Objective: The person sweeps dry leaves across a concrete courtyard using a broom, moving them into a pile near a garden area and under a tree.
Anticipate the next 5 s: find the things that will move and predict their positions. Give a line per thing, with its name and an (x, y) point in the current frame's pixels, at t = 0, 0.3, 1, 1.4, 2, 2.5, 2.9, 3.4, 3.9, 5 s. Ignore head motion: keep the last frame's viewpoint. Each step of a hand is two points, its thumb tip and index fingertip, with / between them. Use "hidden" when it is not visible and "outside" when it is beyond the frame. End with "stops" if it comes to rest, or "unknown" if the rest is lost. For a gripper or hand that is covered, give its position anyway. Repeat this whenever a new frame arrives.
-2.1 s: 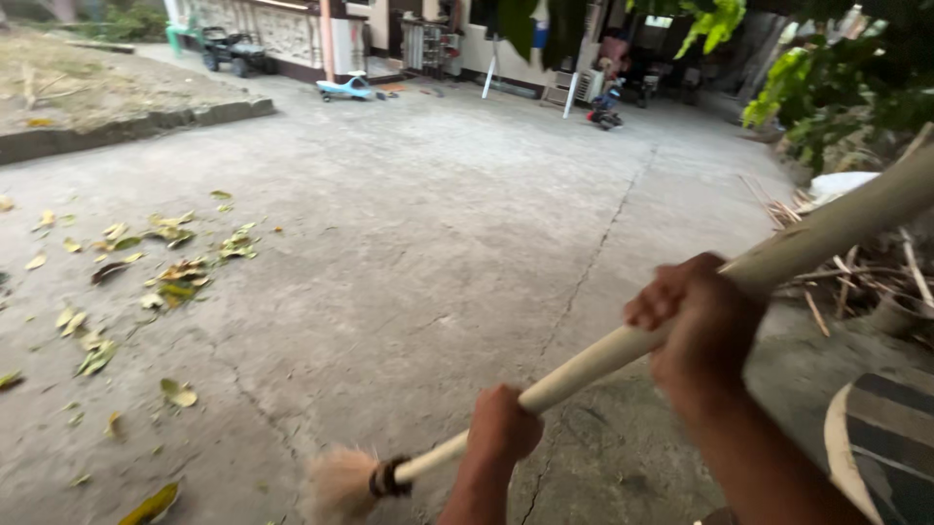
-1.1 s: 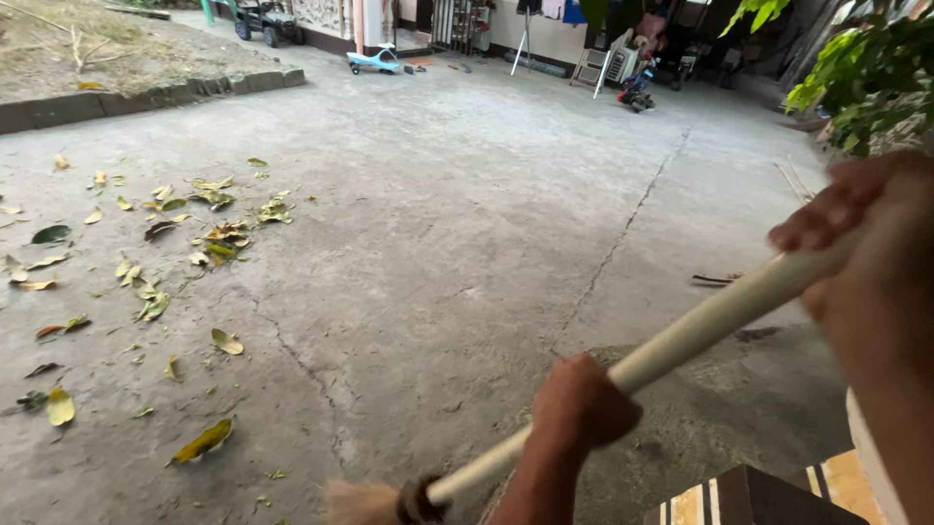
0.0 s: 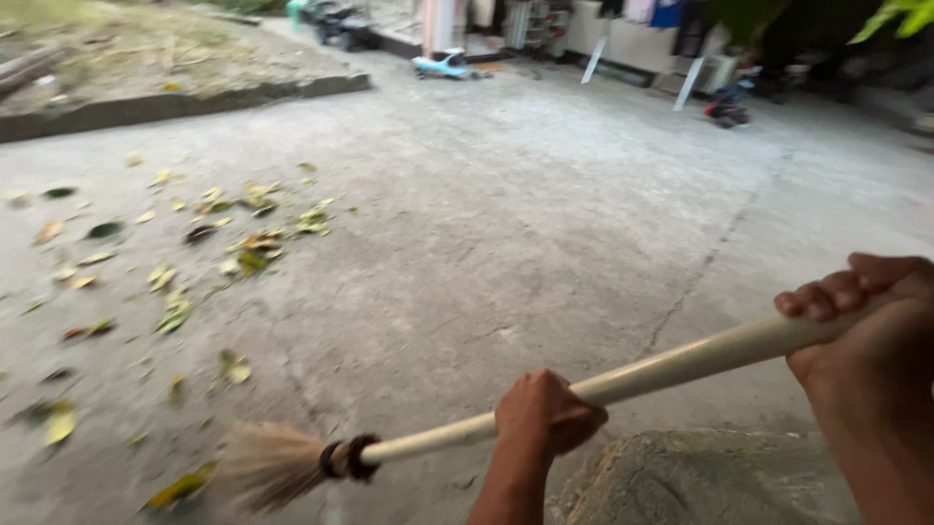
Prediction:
long-handled stick broom: (598, 389) (616, 314) (553, 208) (553, 194) (522, 154) (459, 135) (426, 147) (360, 142) (282, 159) (239, 174)
left hand: (585, 413)/(568, 414) (602, 338)/(594, 333) (533, 210)/(534, 215) (539, 201)/(536, 207) (513, 176)/(509, 181) (448, 160)/(445, 161) (420, 167)/(413, 173) (359, 151)/(354, 160) (283, 181)/(276, 191) (233, 220)/(228, 229)
right hand: (865, 254)/(871, 284) (827, 206)/(825, 226) (690, 126)/(690, 144) (659, 98)/(662, 113) (580, 69)/(582, 78) (522, 57)/(525, 68) (475, 55)/(478, 65) (401, 37)/(407, 53) (285, 49)/(290, 59) (227, 52)/(242, 62)

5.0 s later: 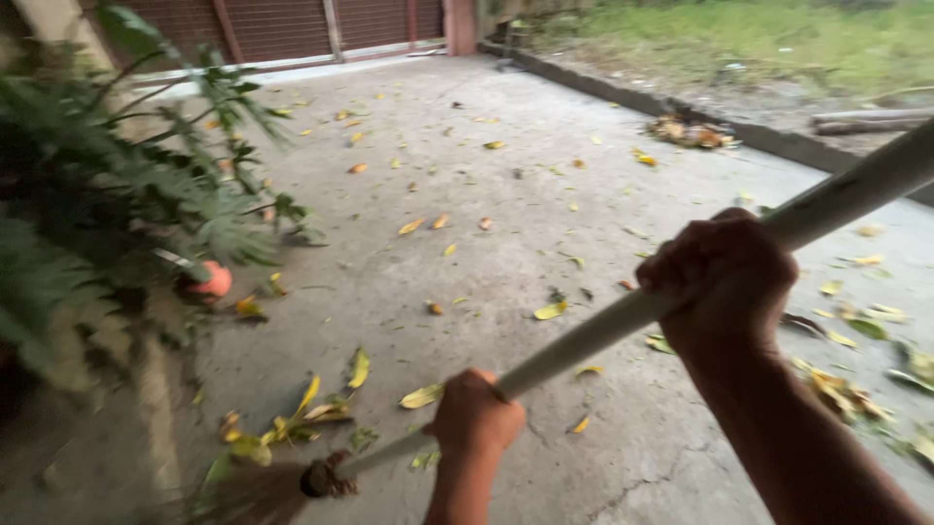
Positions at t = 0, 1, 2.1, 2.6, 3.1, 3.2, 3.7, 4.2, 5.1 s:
long-handled stick broom: (531, 372) (568, 322) (474, 315) (471, 268) (314, 347) (278, 362) (336, 314) (289, 339) (311, 312)
left hand: (506, 395)/(499, 395) (549, 342)/(541, 337) (466, 335)/(457, 336) (451, 286)/(443, 285) (316, 358)/(305, 355) (284, 380)/(287, 383) (355, 329)/(356, 335) (309, 363)/(315, 362) (327, 336)/(328, 339)
right hand: (714, 229)/(724, 257) (869, 163)/(859, 229) (679, 165)/(669, 195) (651, 162)/(637, 185) (529, 181)/(514, 204) (449, 199)/(456, 230) (503, 165)/(506, 206) (382, 245)/(381, 263) (414, 225)/(396, 249)

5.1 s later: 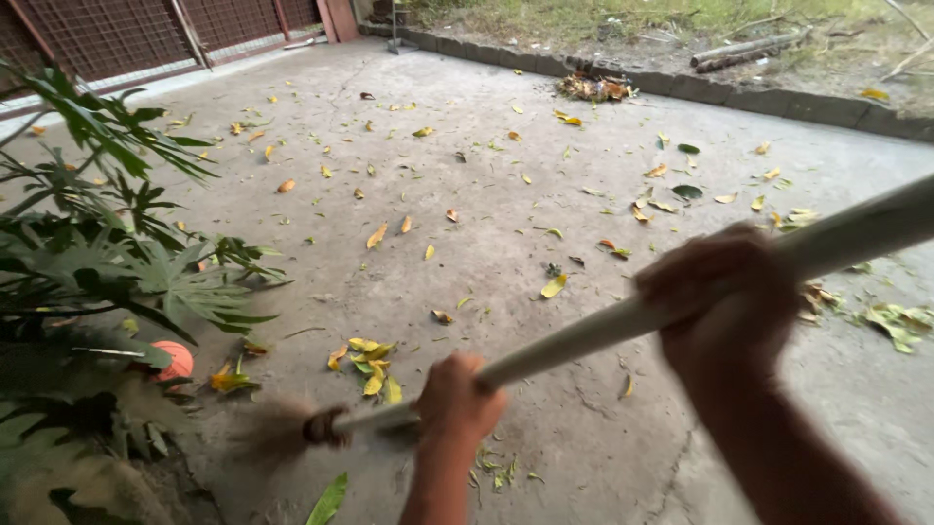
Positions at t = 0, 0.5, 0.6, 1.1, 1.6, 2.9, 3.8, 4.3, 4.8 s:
long-handled stick broom: (514, 366) (611, 358) (621, 353) (509, 288) (361, 286) (369, 289) (613, 423) (783, 508) outside
left hand: (488, 383)/(486, 385) (589, 373)/(577, 379) (606, 371)/(594, 375) (492, 307)/(487, 306) (367, 312)/(372, 310) (390, 313)/(401, 313) (590, 440)/(575, 419) (728, 503)/(724, 488) outside
right hand: (729, 243)/(718, 278) (909, 130)/(916, 188) (933, 121)/outside (801, 103)/(796, 152) (452, 184)/(452, 201) (480, 205)/(457, 241) outside unknown

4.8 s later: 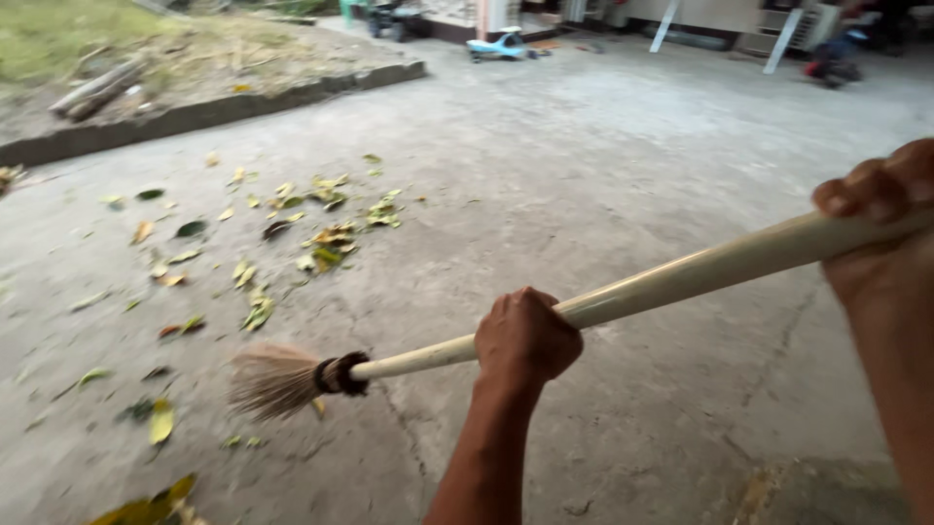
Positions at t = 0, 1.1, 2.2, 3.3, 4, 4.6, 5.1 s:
long-handled stick broom: (587, 309) (553, 173) (522, 98) (491, 64) (484, 72) (476, 70) (455, 94)
dry yellow and green leaves: (321, 245) (321, 245) (321, 245) (321, 245) (360, 153) (363, 154) (327, 165)
left hand: (554, 327)/(563, 323) (538, 204)/(543, 204) (512, 122)/(512, 126) (490, 98)/(494, 99) (476, 102)/(474, 106) (471, 106)/(472, 104) (447, 128)/(446, 131)
right hand: outside/(911, 214) (687, 71)/(679, 94) (596, 16)/(598, 25) outside outside/(537, 0) (515, 4)/(515, 10) (496, 23)/(502, 26)

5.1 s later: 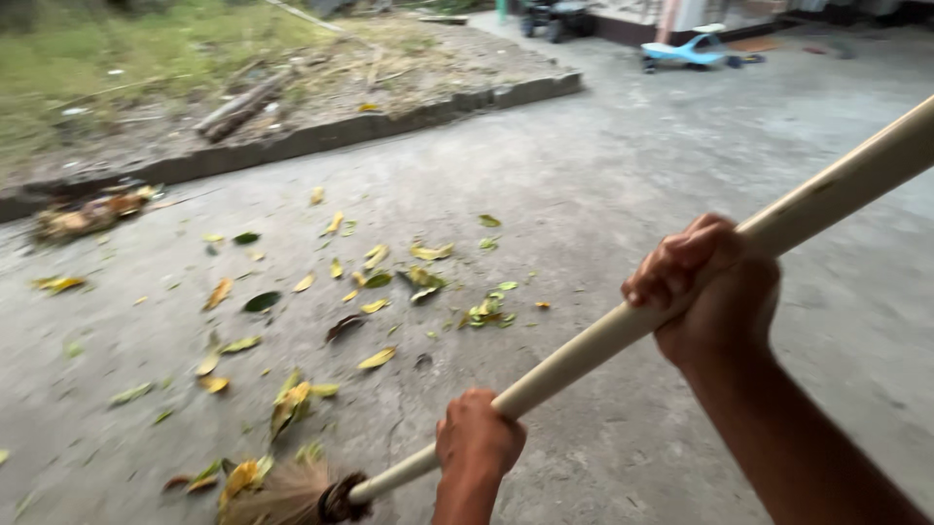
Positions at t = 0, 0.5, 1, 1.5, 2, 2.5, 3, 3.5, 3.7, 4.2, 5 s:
long-handled stick broom: (528, 391) (647, 440) outside outside (907, 198) (794, 170) (681, 159) (626, 152) (567, 170) (580, 235) (635, 340)
dry yellow and green leaves: (292, 394) (542, 195) (542, 195) (542, 195) (542, 195) (533, 172) (463, 183) (429, 175) (405, 207) (338, 255) (311, 308)
left hand: (506, 419)/(506, 414) (599, 465)/(600, 458) (888, 370)/(896, 373) (905, 331)/(909, 323) (859, 227)/(867, 227) (760, 205)/(760, 207) (661, 197)/(663, 199) (605, 192)/(608, 190) (552, 213)/(554, 212) (562, 260)/(556, 263) (607, 371)/(605, 367)
right hand: (683, 241)/(708, 263) (892, 258)/(913, 292) outside outside outside outside (821, 36)/(830, 47) (781, 25)/(782, 41) (670, 53)/(677, 65) (752, 84)/(754, 106) outside

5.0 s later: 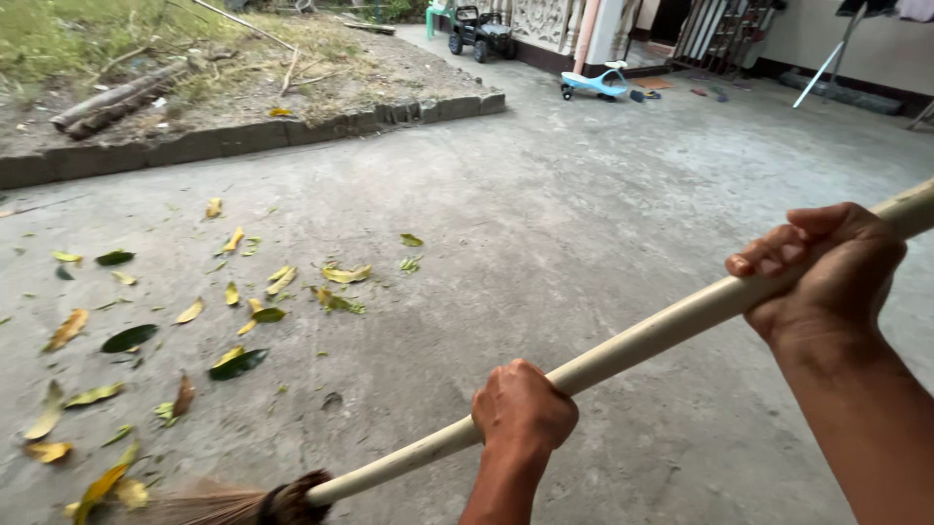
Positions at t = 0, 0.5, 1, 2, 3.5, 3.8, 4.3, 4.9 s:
long-handled stick broom: (581, 372) (523, 302) (530, 236) (534, 162) (536, 105) (489, 112) (464, 87) (440, 97)
dry yellow and green leaves: (219, 338) (219, 338) (219, 338) (343, 178) (341, 137) (341, 137) (341, 137) (316, 119)
left hand: (555, 400)/(552, 395) (506, 328)/(513, 323) (509, 264)/(508, 265) (518, 180)/(516, 183) (528, 130)/(530, 130) (482, 138)/(480, 140) (457, 104)/(458, 105) (433, 121)/(431, 123)
right hand: (822, 205)/(826, 234) (741, 177)/(723, 213) (676, 127)/(679, 142) (656, 82)/(659, 98) (601, 46)/(603, 52) (539, 48)/(545, 49) (527, 23)/(531, 34) (486, 35)/(490, 41)

